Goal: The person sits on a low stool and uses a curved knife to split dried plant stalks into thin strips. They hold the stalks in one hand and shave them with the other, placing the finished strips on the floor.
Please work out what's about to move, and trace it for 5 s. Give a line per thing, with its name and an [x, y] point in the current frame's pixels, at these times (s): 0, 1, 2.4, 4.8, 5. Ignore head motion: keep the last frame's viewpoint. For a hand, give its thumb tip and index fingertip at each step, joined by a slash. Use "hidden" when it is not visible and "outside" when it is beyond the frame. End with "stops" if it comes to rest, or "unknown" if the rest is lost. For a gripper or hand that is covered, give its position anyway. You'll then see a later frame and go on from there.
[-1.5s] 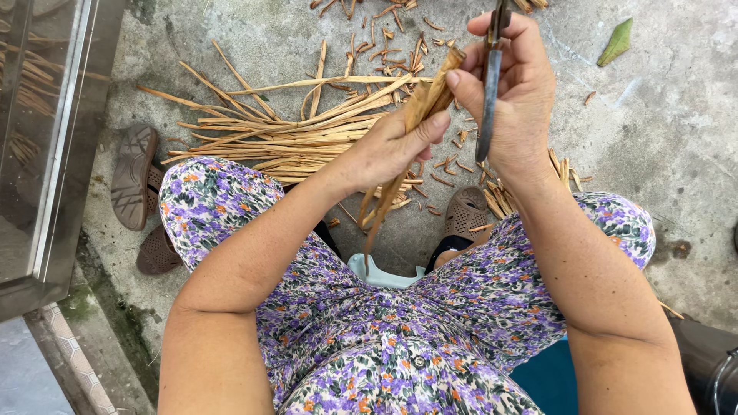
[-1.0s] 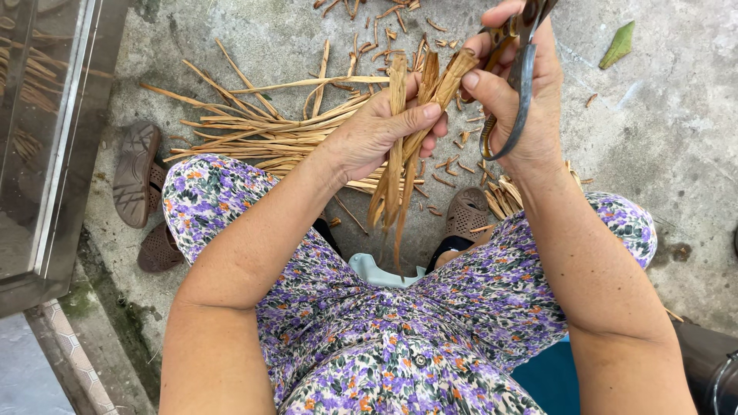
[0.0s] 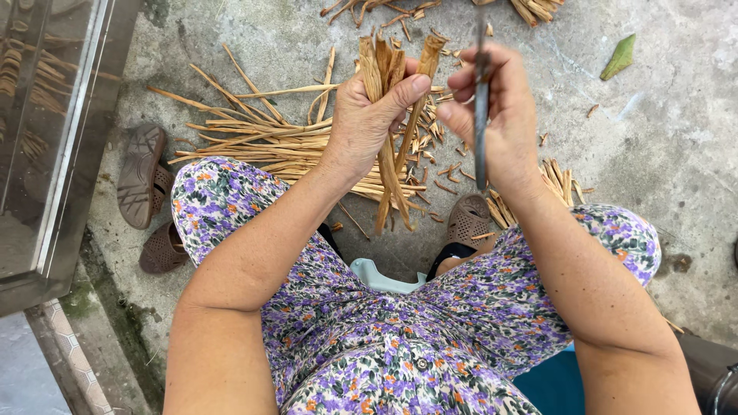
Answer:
large metal scissors: [481, 90] [502, 108] [513, 115] hidden outside
bunch of dried plant stalks: [392, 121] [439, 120] [444, 129] hidden hidden
left hand: [420, 84]/[417, 75] [470, 76]/[466, 71] [468, 96]/[469, 84] [426, 128]/[422, 94] [418, 139]/[424, 86]
right hand: [433, 111]/[468, 61] [472, 132]/[488, 107] [474, 143]/[502, 96] unknown

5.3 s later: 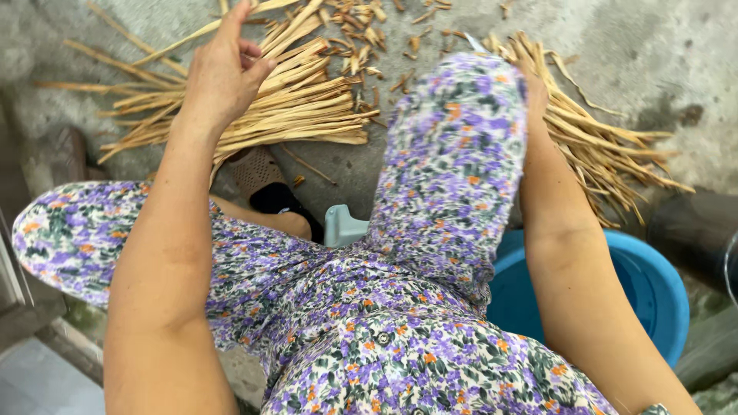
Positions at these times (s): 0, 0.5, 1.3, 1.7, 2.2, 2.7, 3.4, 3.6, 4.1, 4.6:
large metal scissors: [484, 48] [541, 41] outside outside outside outside outside outside outside outside
bunch of dried plant stalks: hidden [239, 77] [246, 55] outside outside [327, 11] [297, 61] [279, 43] [270, 45] [258, 37]
left hand: [273, 65]/[249, 3] [254, 74]/[249, 61] [268, 63]/[257, 50] outside [308, 6]/[361, 27] [345, 51]/[370, 33] [332, 32]/[361, 18] outside [286, 2]/outside [305, 15]/outside
right hand: [489, 81]/[499, 55] [527, 39]/[546, 13] outside outside outside outside outside outside outside outside

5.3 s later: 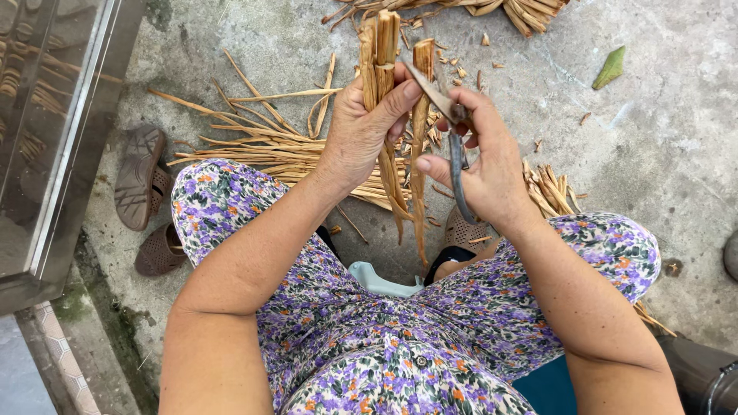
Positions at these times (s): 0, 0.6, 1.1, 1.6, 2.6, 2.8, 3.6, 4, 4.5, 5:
large metal scissors: [454, 124] [451, 123] [500, 119] [492, 104] [515, 93] [481, 104] [451, 126] [505, 108] [521, 95] [518, 97]
bunch of dried plant stalks: [392, 115] [396, 117] [409, 121] [428, 135] [413, 146] [403, 136] [399, 133] [405, 137] [414, 144] [407, 140]
left hand: [409, 87]/[414, 82] [413, 86]/[416, 81] [428, 90]/[431, 67] [447, 140]/[452, 63] [447, 130]/[446, 122] [427, 106]/[424, 96] [421, 96]/[422, 92] [436, 104]/[435, 87] [444, 124]/[457, 112] [443, 125]/[440, 126]
right hand: [417, 165]/[454, 93] [415, 156]/[440, 114] [449, 132]/[474, 98] [447, 122]/[471, 91] [456, 115]/[486, 80] [436, 130]/[465, 84] [418, 148]/[438, 125] [454, 122]/[483, 92] [466, 116]/[497, 79] [464, 117]/[494, 81]

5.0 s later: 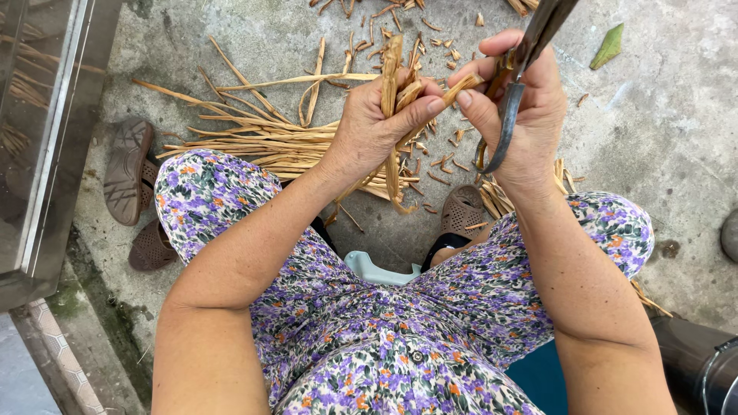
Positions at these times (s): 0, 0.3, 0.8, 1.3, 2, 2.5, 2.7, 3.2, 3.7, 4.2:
large metal scissors: [514, 71] [464, 81] [433, 99] [447, 96] [492, 76] [505, 70] [509, 71] [489, 72] [444, 97] [435, 100]
bunch of dried plant stalks: [398, 121] [391, 111] [386, 108] [391, 109] [424, 111] [418, 113] [415, 113] [394, 116] [378, 107] [386, 106]
left hand: [435, 104]/[433, 106] [412, 74]/[414, 78] [394, 62]/[402, 61] [398, 62]/[406, 62] [453, 127]/[439, 63] [449, 117]/[427, 89] [445, 114]/[434, 92] [419, 83]/[421, 72] [385, 62]/[388, 50] [395, 64]/[399, 52]
right hand: [457, 94]/[489, 54] [418, 122]/[454, 58] [400, 138]/[430, 74] [415, 123]/[432, 91] [436, 98]/[471, 62] [444, 97]/[481, 60] [448, 101]/[494, 46] [433, 112]/[474, 55] [407, 130]/[441, 70] [395, 135]/[438, 75]

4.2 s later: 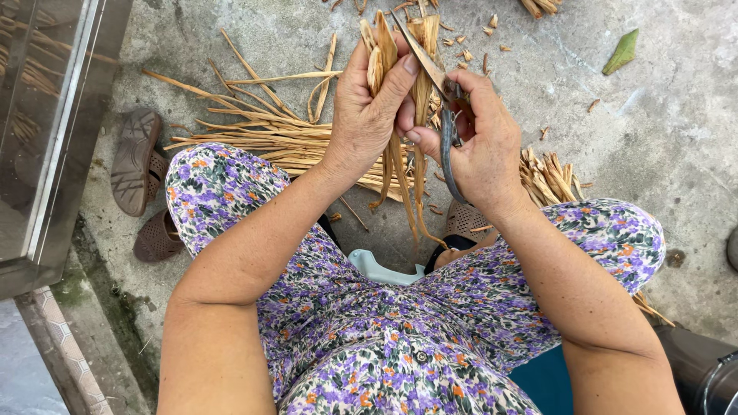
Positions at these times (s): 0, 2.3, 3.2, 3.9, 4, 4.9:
large metal scissors: [447, 101] [609, 191] hidden [551, 76] [544, 69] [538, 40]
bunch of dried plant stalks: [398, 106] [685, 280] hidden hidden hidden hidden
bunch of wide dried plant stalks: hidden hidden [339, 127] [357, 70] [349, 64] [428, 110]
left hand: [409, 64]/[413, 52] [372, 148]/[373, 125] [356, 132]/[359, 110] [371, 84]/[359, 68] [380, 60]/[373, 47] [452, 97]/[460, 91]
right hand: [406, 135]/[452, 76] [623, 201]/[635, 181] unknown

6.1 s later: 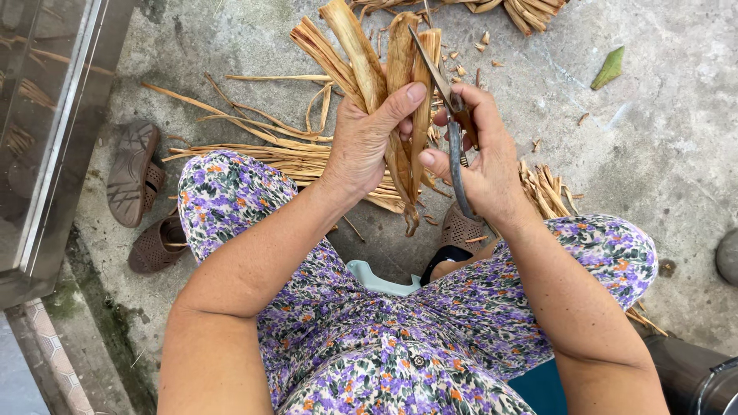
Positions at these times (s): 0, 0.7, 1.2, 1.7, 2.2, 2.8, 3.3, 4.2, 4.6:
large metal scissors: [452, 113] [450, 112] [476, 102] [490, 77] [536, 83] [519, 91] [455, 113] [447, 117] [498, 99]
bunch of wide dried plant stalks: [390, 110] [390, 109] [412, 120] [413, 130] [396, 110] [406, 121] [385, 106] [379, 106] [384, 111]
left hand: [415, 92]/[416, 87] [411, 86]/[414, 85] [426, 115]/[431, 96] [419, 114]/[430, 86] [426, 110]/[427, 100] [434, 115]/[443, 103] [410, 86]/[414, 74] [407, 88]/[407, 74] [409, 97]/[414, 79]
right hand: [420, 159]/[456, 89] [418, 147]/[439, 103] [434, 123]/[468, 81] [445, 109]/[465, 67] [474, 116]/[505, 68] [459, 126]/[501, 71] [418, 153]/[465, 83] [410, 159]/[451, 103] [445, 126]/[471, 83]

